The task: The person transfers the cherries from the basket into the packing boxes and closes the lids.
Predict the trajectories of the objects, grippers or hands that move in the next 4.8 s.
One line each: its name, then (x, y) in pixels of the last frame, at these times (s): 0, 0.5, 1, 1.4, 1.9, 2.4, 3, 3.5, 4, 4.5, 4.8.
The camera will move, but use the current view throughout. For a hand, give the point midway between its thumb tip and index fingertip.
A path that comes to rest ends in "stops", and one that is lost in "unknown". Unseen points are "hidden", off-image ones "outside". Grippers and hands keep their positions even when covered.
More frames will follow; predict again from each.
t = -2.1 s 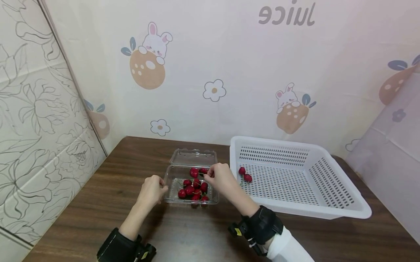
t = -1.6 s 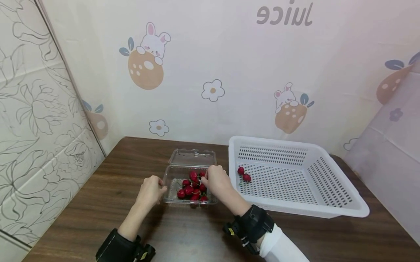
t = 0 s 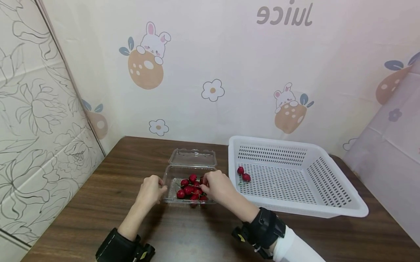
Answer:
right hand: (208, 187) (217, 192) (227, 191) (237, 185) (248, 175) (249, 168) (251, 160) (250, 160) (247, 161) (246, 165) (245, 168)

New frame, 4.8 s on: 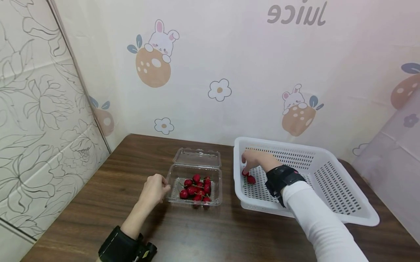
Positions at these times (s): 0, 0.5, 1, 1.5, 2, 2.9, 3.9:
pair of red cherries: (249, 176) (249, 176) (249, 176) (249, 177) (251, 177) (254, 169) (251, 159)
right hand: (250, 170) (249, 172) (249, 174) (251, 176) (253, 177) (257, 170) (255, 159)

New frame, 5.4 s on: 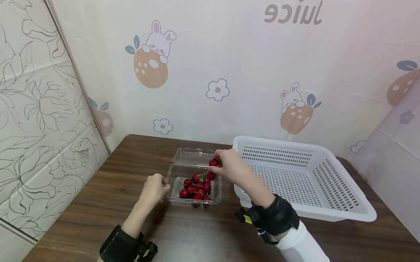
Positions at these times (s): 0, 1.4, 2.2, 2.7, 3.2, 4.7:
clear plastic clamshell box: (194, 178) (194, 178) (194, 179) (195, 178) (194, 178) (184, 189)
pair of red cherries: (213, 170) (205, 183) hidden hidden hidden hidden
left hand: (173, 187) (173, 187) (174, 187) (173, 187) (172, 188) (160, 201)
right hand: (217, 166) (209, 183) (208, 186) (207, 185) (208, 182) (215, 192)

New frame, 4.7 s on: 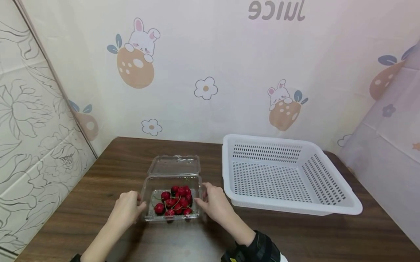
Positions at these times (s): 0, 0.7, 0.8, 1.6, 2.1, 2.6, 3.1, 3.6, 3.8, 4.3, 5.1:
left hand: (148, 206) (149, 201) (148, 193) (152, 169) (156, 168) (155, 166) (151, 163) (148, 163) (147, 164) (146, 167) (144, 179)
right hand: (204, 194) (204, 197) (204, 198) (203, 198) (203, 199) (203, 197) (204, 196) (204, 195) (203, 195) (204, 191) (200, 169)

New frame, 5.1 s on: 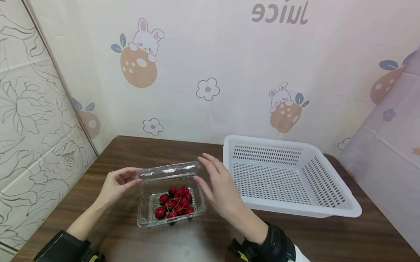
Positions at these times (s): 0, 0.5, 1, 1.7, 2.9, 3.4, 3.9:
left hand: (145, 178) (145, 184) (144, 190) (144, 184) (147, 212) (149, 213) (150, 214)
right hand: (202, 169) (189, 176) (192, 192) (193, 204) (194, 207) stops

